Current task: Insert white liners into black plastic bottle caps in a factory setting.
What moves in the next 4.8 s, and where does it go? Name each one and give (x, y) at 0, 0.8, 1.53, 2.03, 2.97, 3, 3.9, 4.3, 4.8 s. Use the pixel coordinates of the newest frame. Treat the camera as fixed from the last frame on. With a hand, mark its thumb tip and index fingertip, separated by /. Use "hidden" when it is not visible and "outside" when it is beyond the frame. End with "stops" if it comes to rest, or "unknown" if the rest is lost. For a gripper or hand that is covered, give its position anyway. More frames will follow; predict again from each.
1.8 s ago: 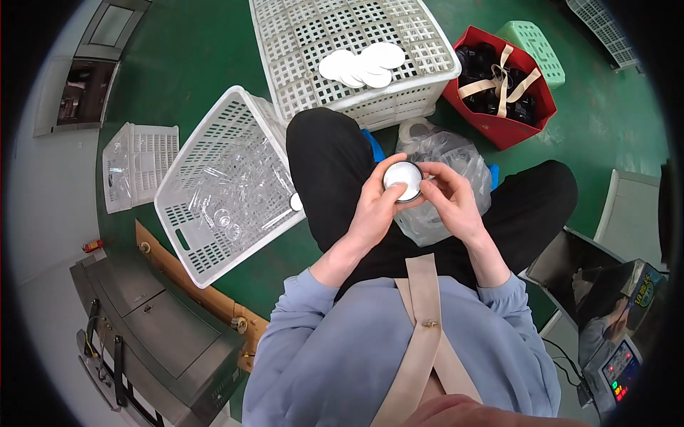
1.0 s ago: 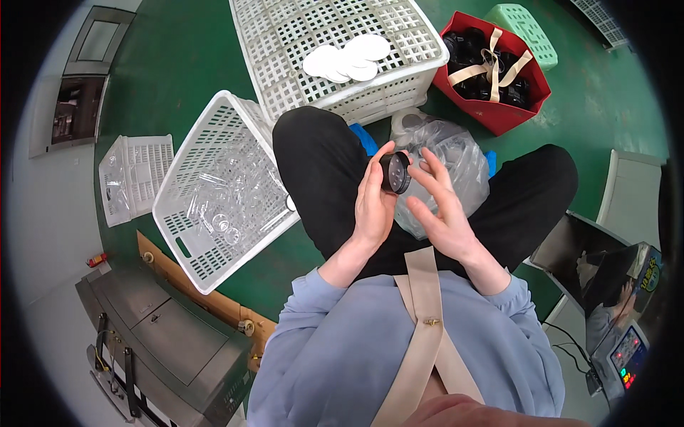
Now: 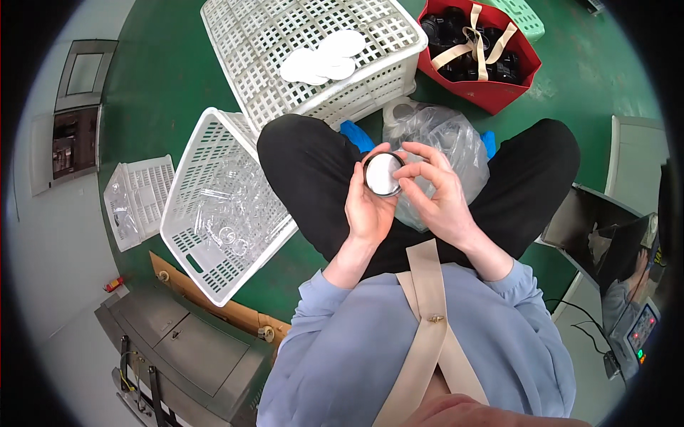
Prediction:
black cap with white liner: (384, 174) (240, 192) (295, 210) hidden hidden hidden hidden hidden hidden
bunch of black lined caps: (288, 209) (288, 209) (300, 212) (250, 226) hidden hidden hidden hidden hidden
translucent plastic bag: (444, 162) (444, 162) (444, 162) (436, 171) (431, 168) stops
black plastic cap: hidden hidden hidden hidden hidden hidden hidden (489, 33) (433, 55)
white round liner: hidden hidden hidden hidden hidden hidden (350, 39) (326, 23) (419, 41)
left hand: (353, 163)/(387, 147) (239, 181)/(246, 180) (309, 197)/(307, 203) (257, 225)/(270, 209) (437, 191)/(445, 177) (426, 163)/(436, 152) (353, 43)/(343, 30) (321, 21)/(318, 20) (410, 31)/(401, 42)
right hand: (407, 185)/(402, 172) (437, 161)/(430, 152) (461, 169)/(457, 157) (458, 163)/(455, 157) (476, 131)/(472, 107) (478, 113)/(477, 95) (494, 38)/(496, 35) (490, 35)/(489, 25) (441, 39)/(430, 39)

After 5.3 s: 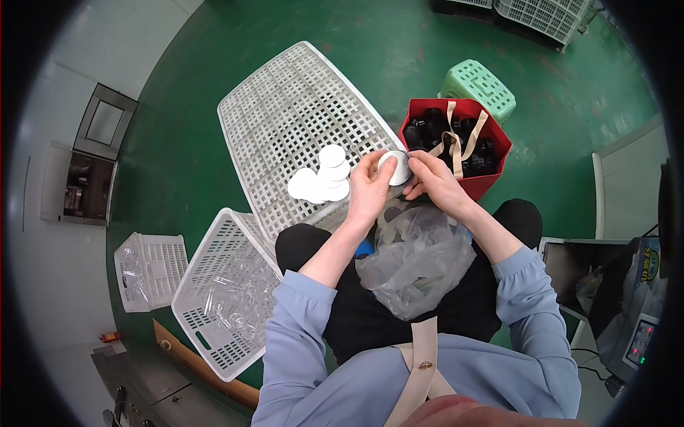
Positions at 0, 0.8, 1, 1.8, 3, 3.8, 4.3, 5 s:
black plastic cap: (397, 169) (401, 172) (399, 176) (397, 189) (294, 147) stops
black plastic cap: hidden hidden hidden hidden (444, 139) (442, 147) (408, 172) (407, 175)
white round liner: (394, 168) (401, 173) (399, 177) (397, 189) (295, 148) stops
white round liner: hidden hidden hidden hidden hidden (326, 147) (402, 163) (406, 176)
left hand: (392, 156)/(391, 157) (396, 173)/(393, 172) (397, 177)/(394, 172) (403, 191)/(396, 179) (295, 148)/(272, 136) (328, 146)/(316, 136) (397, 156)/(394, 144) (400, 166)/(401, 169)
right hand: (412, 159)/(400, 162) (403, 178)/(401, 171) (408, 178)/(404, 172) (409, 194)/(402, 187) (442, 163)/(442, 161) (450, 150)/(447, 142) (419, 155)/(408, 160) (410, 165)/(410, 168)

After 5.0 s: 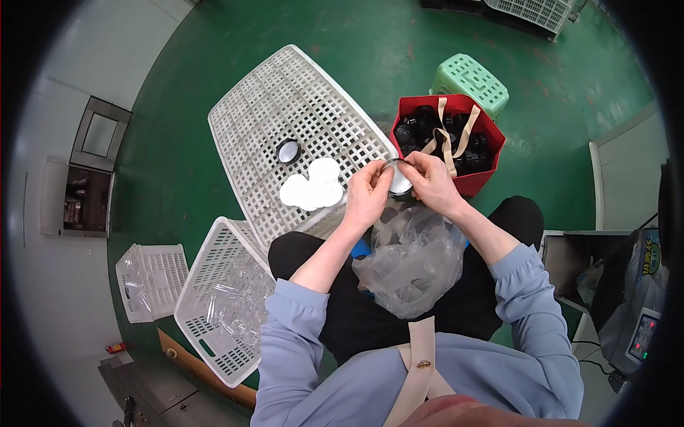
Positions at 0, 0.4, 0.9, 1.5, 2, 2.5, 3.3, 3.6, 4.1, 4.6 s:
black plastic cap: (398, 177) (395, 179) (395, 179) (280, 140) (303, 144) (319, 137) stops
black plastic cap: hidden hidden hidden hidden hidden (434, 148) (419, 172) (396, 179) (398, 184) (399, 177)
white round liner: (398, 178) (396, 180) (396, 180) (280, 140) (302, 144) (320, 139) stops
white round liner: hidden hidden hidden hidden hidden hidden (325, 150) (389, 170) (398, 183) (399, 178)
left hand: (391, 168)/(393, 170) (395, 169)/(395, 170) (385, 174)/(387, 169) (266, 140)/(267, 132) (290, 136)/(298, 127) (319, 128)/(315, 118) (325, 149)/(321, 144) (385, 165)/(381, 155) (399, 176)/(397, 169) (395, 179)/(391, 171)
right hand: (401, 166)/(401, 169) (400, 183)/(397, 173) (402, 187)/(399, 167) (431, 143)/(433, 139) (424, 178)/(431, 169) (438, 157)/(442, 153) (426, 170)/(424, 160) (409, 161)/(400, 162) (404, 170)/(400, 173) (405, 182)/(402, 171)

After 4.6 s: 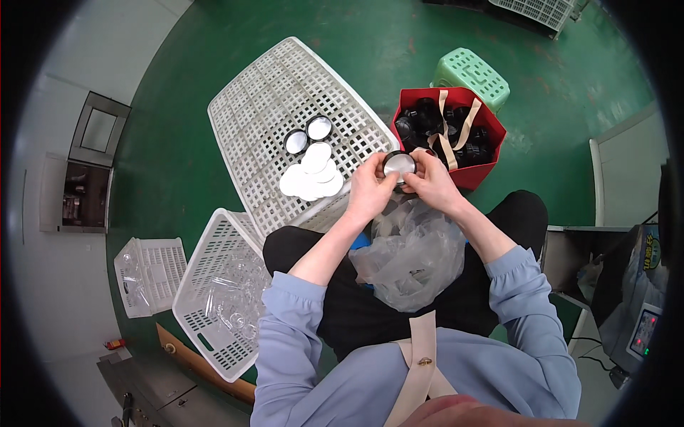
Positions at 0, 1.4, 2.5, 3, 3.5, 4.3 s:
black plastic cap: (399, 168) (276, 138) (284, 145) stops
white round liner: (399, 169) (276, 138) (284, 146) stops
white round liner: hidden hidden hidden (394, 160) (401, 172) (401, 173)
left hand: (394, 169)/(390, 162) (277, 139)/(269, 133) (318, 146)/(314, 149) (382, 155)/(385, 157) (393, 166)/(392, 160) (396, 164)/(395, 161)
right hand: (405, 173)/(402, 162) (426, 150)/(429, 148) (457, 162)/(458, 159) (418, 188)/(411, 181) (411, 167)/(410, 163) (410, 175)/(409, 170)

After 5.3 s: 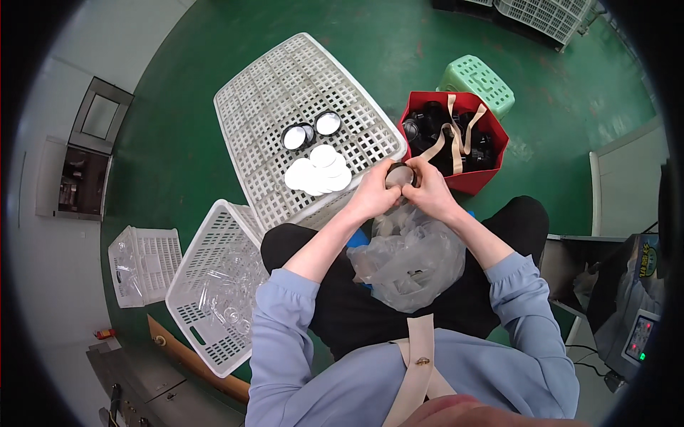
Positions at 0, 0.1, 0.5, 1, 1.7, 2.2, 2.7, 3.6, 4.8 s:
black plastic cap: (400, 177) (397, 177) (397, 151) (347, 108) stops
black plastic cap: hidden hidden hidden hidden hidden (404, 158) (410, 157) (404, 162) (327, 135)
white round liner: (400, 178) (397, 179) (398, 153) (347, 109) stops
white round liner: hidden hidden hidden hidden hidden (374, 151) (407, 153) (404, 165) (328, 136)
left hand: (401, 183)/(402, 170) (397, 187)/(396, 171) (398, 158)/(394, 144) (358, 117)/(339, 106) (331, 162)/(321, 155) (368, 143)/(364, 129) (396, 147)/(394, 141) (392, 165)/(396, 155) (339, 169)/(326, 159)
right hand: (405, 182)/(403, 168) (403, 182)/(403, 166) (403, 154)/(393, 138) (421, 148)/(424, 144) (423, 161)/(427, 148) (418, 147)/(415, 145) (417, 146)/(413, 148) (414, 169)/(412, 161) (441, 162)/(444, 155)

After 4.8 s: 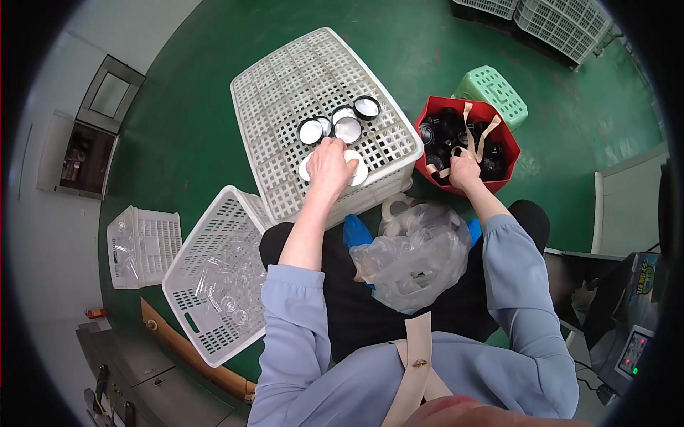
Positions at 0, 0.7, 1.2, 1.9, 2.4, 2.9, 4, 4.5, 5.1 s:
black plastic cap: hidden hidden hidden (461, 155) (431, 166) (431, 162) (422, 157) (425, 163) (424, 168)
white round liner: hidden (337, 147) (337, 130) (360, 130) (411, 142) (428, 152) (424, 158) (425, 164) (424, 170)
left hand: (354, 164)/(342, 153) (332, 137)/(330, 142) (329, 124)/(334, 128) (355, 129)/(356, 127) (406, 143)/(404, 134) (422, 152)/(423, 141) (426, 163)/(409, 137) (425, 160)/(424, 158) (415, 169)/(418, 162)
right hand: (453, 167)/(455, 161) (457, 170)/(456, 164) (454, 172)/(455, 169) (457, 165)/(460, 166) (439, 151)/(425, 154) (449, 140)/(427, 146) (431, 147)/(421, 153) (430, 152)/(426, 165) (427, 173)/(426, 166)

